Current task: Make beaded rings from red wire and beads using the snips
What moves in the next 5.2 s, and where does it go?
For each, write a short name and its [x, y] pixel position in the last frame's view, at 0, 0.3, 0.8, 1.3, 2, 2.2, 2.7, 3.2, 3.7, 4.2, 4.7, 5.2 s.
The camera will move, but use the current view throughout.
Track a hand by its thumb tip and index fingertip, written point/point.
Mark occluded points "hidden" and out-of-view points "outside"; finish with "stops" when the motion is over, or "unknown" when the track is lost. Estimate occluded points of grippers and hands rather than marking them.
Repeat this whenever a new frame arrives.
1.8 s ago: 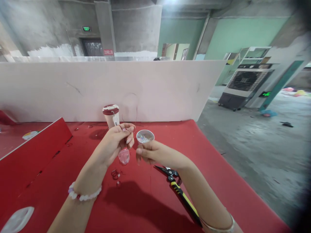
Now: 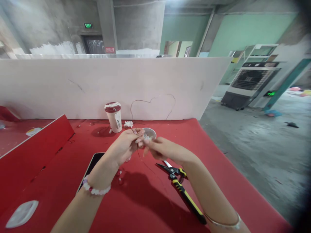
red wire with beads: [139, 135] [135, 132] [143, 132] [133, 132] [129, 126] [130, 126] [145, 134] [149, 142] [147, 136] [147, 134] [148, 135] [148, 132]
left hand: [145, 132]/[142, 135] [137, 128]/[135, 129] [147, 135]/[142, 139] [138, 129]/[133, 129] [131, 125]/[128, 126] [133, 126]/[132, 126] [148, 137]/[152, 140] [152, 147]/[151, 150] [150, 138]/[146, 147] [146, 137]/[142, 148] [148, 137]/[151, 141] [150, 134]/[149, 130]
right hand: [143, 141]/[150, 155] [137, 153]/[145, 162] [149, 126]/[150, 139] [137, 146]/[136, 167] [147, 134]/[148, 143] [167, 120]/[165, 126] [181, 115]/[181, 118] [177, 114]/[177, 120] [148, 132]/[150, 138] [162, 124]/[164, 133] [153, 129]/[149, 134] [154, 127]/[152, 133]

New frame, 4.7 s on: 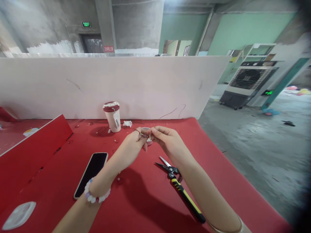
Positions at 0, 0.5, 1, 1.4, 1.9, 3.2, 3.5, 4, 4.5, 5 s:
red wire with beads: [147, 135] [147, 132] [138, 129] [140, 127] [146, 130] [146, 134] [128, 125] [133, 127] [144, 130] [136, 127]
left hand: [147, 137]/[150, 141] [149, 134]/[148, 130] [138, 130]/[139, 134] [143, 126]/[139, 131] [147, 130]/[144, 134] [146, 138]/[145, 143] [127, 118]/[129, 124] [137, 121]/[136, 127] [147, 127]/[145, 129] [138, 122]/[136, 125]
right hand: [151, 128]/[147, 134] [153, 126]/[150, 132] [157, 123]/[155, 127] [157, 123]/[155, 127] [151, 128]/[152, 135] [149, 144]/[146, 138] [143, 160]/[141, 159] [136, 148]/[135, 145] [145, 133]/[144, 135] [137, 201]/[144, 197]

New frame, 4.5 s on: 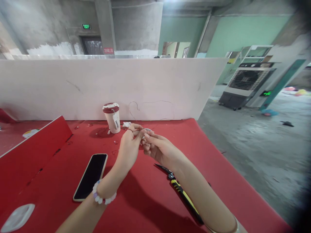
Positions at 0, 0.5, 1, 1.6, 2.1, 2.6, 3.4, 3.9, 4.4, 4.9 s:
red wire with beads: [143, 131] [135, 128] [133, 126] [142, 131] [143, 133] [136, 127] [150, 134] [151, 135] [150, 134] [139, 132]
left hand: [147, 128]/[144, 130] [137, 123]/[135, 126] [135, 124]/[134, 128] [144, 128]/[142, 130] [146, 131]/[146, 133] [137, 124]/[137, 127] [150, 135]/[151, 139] [154, 138]/[153, 143] [144, 135]/[146, 140] [139, 131]/[139, 137]
right hand: [144, 134]/[143, 136] [137, 202]/[143, 198] [127, 176]/[130, 186] [137, 142]/[138, 147] [141, 138]/[143, 140] [141, 222]/[150, 209] [160, 129]/[158, 126] [152, 136]/[150, 134] [150, 149]/[144, 139] [146, 167]/[148, 169]

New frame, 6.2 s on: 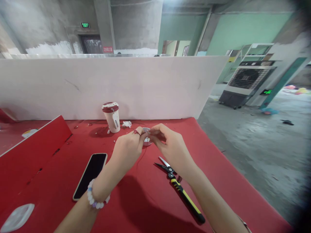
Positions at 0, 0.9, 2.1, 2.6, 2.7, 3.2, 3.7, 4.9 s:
left hand: [142, 134]/[142, 138] [147, 133]/[145, 140] [147, 133]/[145, 140] [145, 131]/[144, 139] [144, 130]/[143, 138] [140, 126]/[139, 134] [140, 125]/[140, 134] [139, 128]/[139, 137]
right hand: [151, 136]/[148, 134] [152, 135]/[152, 120] [146, 137]/[147, 149] [142, 152]/[149, 160] [141, 153]/[149, 163] [157, 142]/[171, 156] [151, 143]/[151, 153] [143, 145]/[139, 145]

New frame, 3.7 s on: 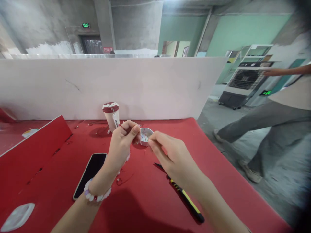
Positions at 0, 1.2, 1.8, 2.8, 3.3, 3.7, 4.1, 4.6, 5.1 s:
red wire with beads: [143, 133] [141, 135] [147, 138] [147, 134] [152, 137] [152, 136] [152, 137] stops
left hand: [140, 125]/[140, 134] [138, 128]/[139, 137] [144, 130]/[144, 141] [142, 131]/[143, 141] [148, 138]/[151, 136] [150, 139]/[152, 135] [146, 139]/[151, 139] [144, 137]/[152, 140] [143, 137]/[149, 138]
right hand: [150, 143]/[150, 153] [142, 145]/[139, 145] [155, 146]/[150, 145] [160, 138]/[155, 133] [154, 138]/[153, 140] [157, 138]/[155, 136] [159, 139]/[154, 140] [153, 137]/[152, 147] [154, 136]/[153, 142]

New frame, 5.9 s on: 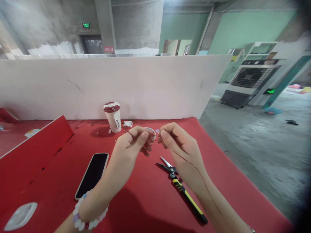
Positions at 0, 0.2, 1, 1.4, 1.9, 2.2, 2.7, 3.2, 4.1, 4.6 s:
red wire with beads: [156, 133] [155, 135] [152, 137] [152, 138] [155, 140] [153, 138] [151, 140] [149, 138] [163, 196] [162, 190]
left hand: [149, 131]/[155, 137] [153, 134]/[155, 140] [151, 134]/[153, 147] [150, 135]/[151, 152] [151, 135]/[154, 152] [150, 134]/[152, 151] [149, 133]/[146, 151] [147, 131]/[147, 147] [161, 194]/[164, 191] [156, 188]/[162, 189]
right hand: [162, 130]/[161, 140] [160, 132]/[159, 143] [155, 138]/[156, 149] [157, 139]/[158, 150] [159, 135]/[168, 153] [156, 135]/[157, 148] [161, 141]/[150, 145] [151, 139]/[150, 145] [165, 205]/[163, 212] [172, 191]/[167, 194]

